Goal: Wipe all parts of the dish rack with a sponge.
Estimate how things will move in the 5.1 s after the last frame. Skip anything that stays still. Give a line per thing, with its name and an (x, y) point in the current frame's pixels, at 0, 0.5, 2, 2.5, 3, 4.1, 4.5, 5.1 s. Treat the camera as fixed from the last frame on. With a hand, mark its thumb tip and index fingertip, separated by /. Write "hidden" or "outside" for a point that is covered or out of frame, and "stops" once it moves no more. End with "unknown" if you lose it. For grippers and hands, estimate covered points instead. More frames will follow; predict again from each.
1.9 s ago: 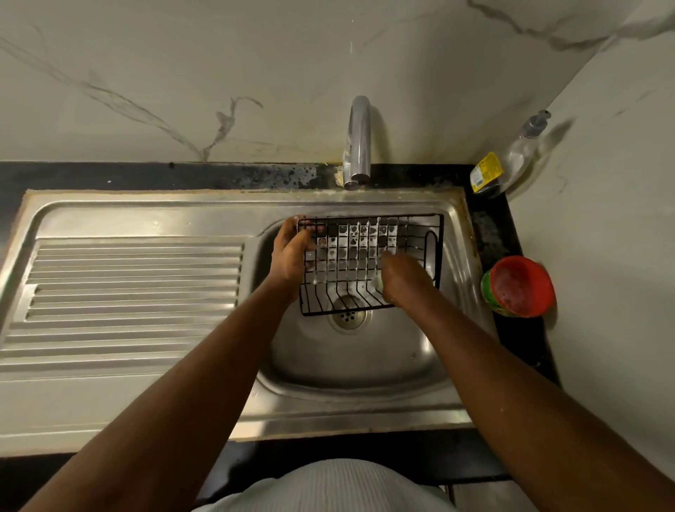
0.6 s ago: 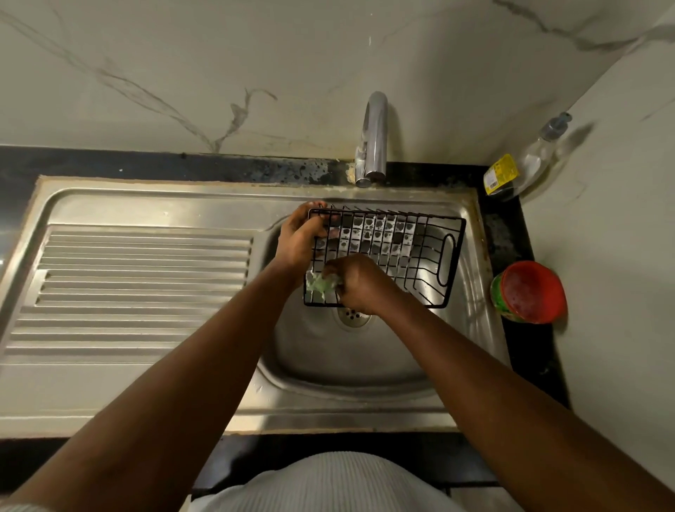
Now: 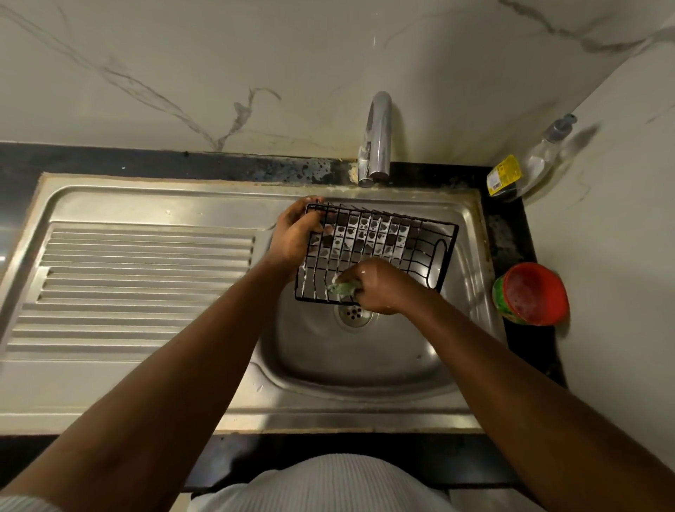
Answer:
black wire dish rack: (374, 257) (372, 255) (366, 257) (365, 259) (365, 259) (397, 251) (385, 244) (388, 243)
green soapy sponge: (344, 287) (340, 283) (371, 285) (386, 298) (403, 305) (324, 236) (333, 243) (337, 265)
left hand: (317, 220)/(328, 211) (318, 212)/(328, 204) (314, 221)/(321, 223) (313, 221)/(318, 228) (315, 218)/(321, 226) (324, 221)/(341, 228) (315, 217)/(336, 224) (317, 215)/(340, 222)
right hand: (358, 296)/(336, 283) (357, 291)/(340, 280) (390, 290)/(370, 280) (403, 295)/(385, 288) (422, 296)/(402, 293) (325, 237)/(328, 221) (337, 250)/(332, 241) (339, 266)/(337, 250)

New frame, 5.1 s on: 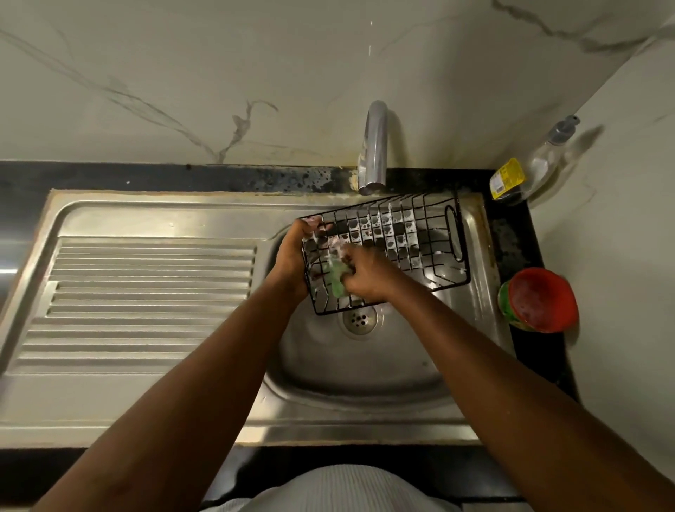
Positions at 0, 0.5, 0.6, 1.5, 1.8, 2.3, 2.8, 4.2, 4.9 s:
black wire dish rack: (388, 251) (387, 253) (382, 257) (342, 292) (345, 280) (351, 279) (352, 276) (343, 270) (341, 256)
green soapy sponge: (337, 274) (329, 279) (343, 271) (358, 247) (352, 234) (358, 237) (363, 240) hidden hidden
left hand: (316, 225)/(339, 232) (315, 220)/(333, 231) (315, 217)/(331, 231) (348, 268)/(345, 249) (336, 263)/(349, 268) (334, 266)/(341, 277) (325, 267)/(337, 266) (317, 259)/(327, 261) (321, 252)/(331, 261)
right hand: (339, 275)/(338, 259) (334, 277)/(323, 266) (350, 269)/(337, 256) (347, 251)/(338, 248) (379, 213)/(336, 225) (359, 261)/(355, 250) (367, 241)/(364, 239) (356, 249)/(355, 242) (348, 254)/(346, 251)

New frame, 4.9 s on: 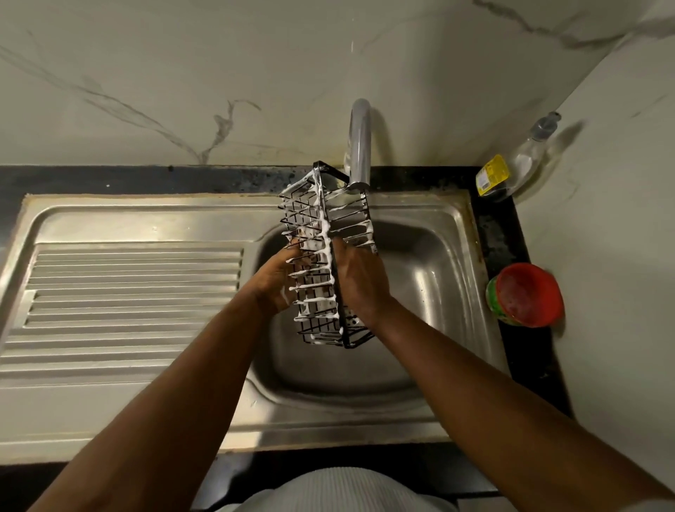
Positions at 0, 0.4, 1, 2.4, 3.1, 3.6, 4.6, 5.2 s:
black wire dish rack: (329, 257) (327, 255) (327, 253) (309, 245) (311, 229) (295, 236) (293, 241) (295, 242)
green soapy sponge: hidden (350, 251) hidden (352, 289) (292, 306) (340, 314) (354, 310) (349, 250)
left hand: (308, 253)/(318, 262) (305, 247)/(315, 257) (307, 246)/(314, 251) (289, 243)/(298, 250) (302, 230)/(326, 243) (269, 236)/(308, 235) (279, 233)/(303, 253) (290, 234)/(302, 243)
right hand: (336, 254)/(334, 251) (362, 257)/(360, 248) (339, 277)/(333, 260) (354, 298)/(346, 280) (305, 311)/(296, 295) (341, 311)/(329, 307) (366, 304)/(347, 299) (350, 252)/(348, 244)

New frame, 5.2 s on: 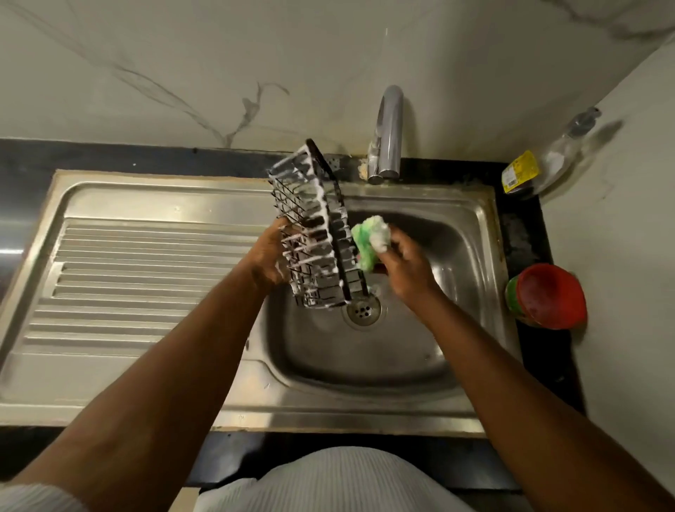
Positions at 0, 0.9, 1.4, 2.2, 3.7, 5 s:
black wire dish rack: (317, 229) (341, 270) (353, 269) (352, 273) (365, 262) (363, 289)
green soapy sponge: (370, 241) (368, 223) (378, 226) (370, 255) (397, 215) (372, 246)
left hand: (314, 221)/(324, 231) (327, 257)/(322, 239) (339, 260)/(322, 237) (333, 259)/(319, 244) (331, 252)/(347, 285) (374, 231)/(358, 255)
right hand: (371, 242)/(369, 235) (371, 229)/(363, 224) (390, 222)/(383, 212) (375, 262)/(370, 251) (390, 210)/(391, 229) (376, 239)/(374, 252)

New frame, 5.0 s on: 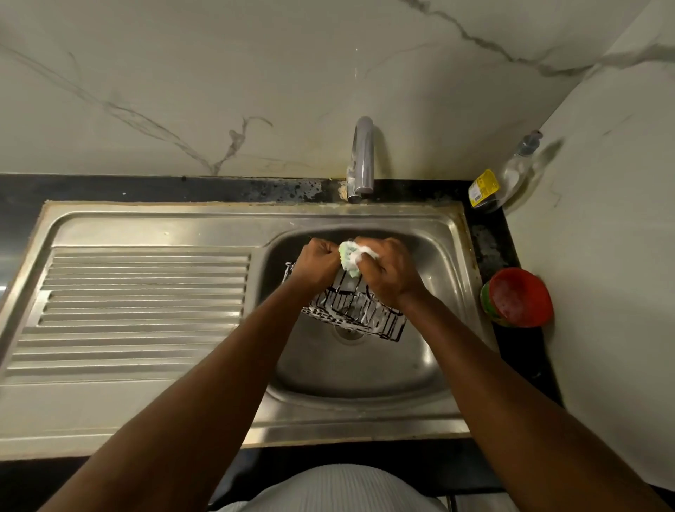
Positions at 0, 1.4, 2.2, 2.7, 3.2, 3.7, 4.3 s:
black wire dish rack: (348, 298) (346, 279) (344, 283) (347, 285) (338, 277) (338, 281) (344, 290)
green soapy sponge: (353, 257) (373, 235) (358, 246) (361, 247) (403, 268) (358, 249) (392, 253)
left hand: (355, 244)/(342, 268) (346, 220)/(342, 239) (340, 232)/(326, 262) (335, 229)/(324, 258) (285, 216)/(288, 241) (288, 230)/(289, 248) (299, 210)/(310, 228)
right hand: (357, 249)/(356, 261) (367, 219)/(369, 240) (360, 229)/(351, 251) (360, 237)/(352, 234) (400, 253)/(395, 270) (353, 245)/(355, 258) (382, 244)/(390, 274)

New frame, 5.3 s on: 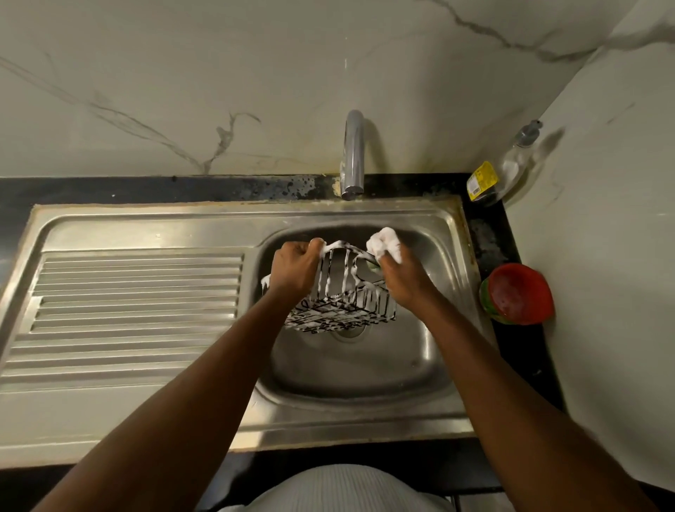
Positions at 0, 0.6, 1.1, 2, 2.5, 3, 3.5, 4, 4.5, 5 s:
black wire dish rack: (333, 290) (330, 278) (329, 292) (335, 304) (326, 309) (335, 294) (341, 301) (337, 300) (332, 299) (330, 293)
green soapy sponge: (383, 246) (398, 248) (368, 238) (376, 236) (340, 241) (337, 283) (357, 247) (369, 247) (358, 235) (369, 230)
left hand: (320, 238)/(315, 265) (286, 229)/(304, 246) (311, 240)/(323, 256) (317, 242)/(325, 266) (318, 250)/(333, 269) (304, 242)/(331, 256) (289, 238)/(306, 256) (280, 244)/(286, 254) (284, 240)/(296, 249) (277, 246)/(292, 249)
right hand: (376, 242)/(370, 251) (399, 261)/(391, 236) (371, 249)/(354, 229) (376, 243)/(364, 234) (351, 250)/(344, 239) (330, 304)/(322, 298) (355, 250)/(354, 236) (375, 253)/(377, 239) (363, 236)/(372, 215) (357, 222)/(361, 218)

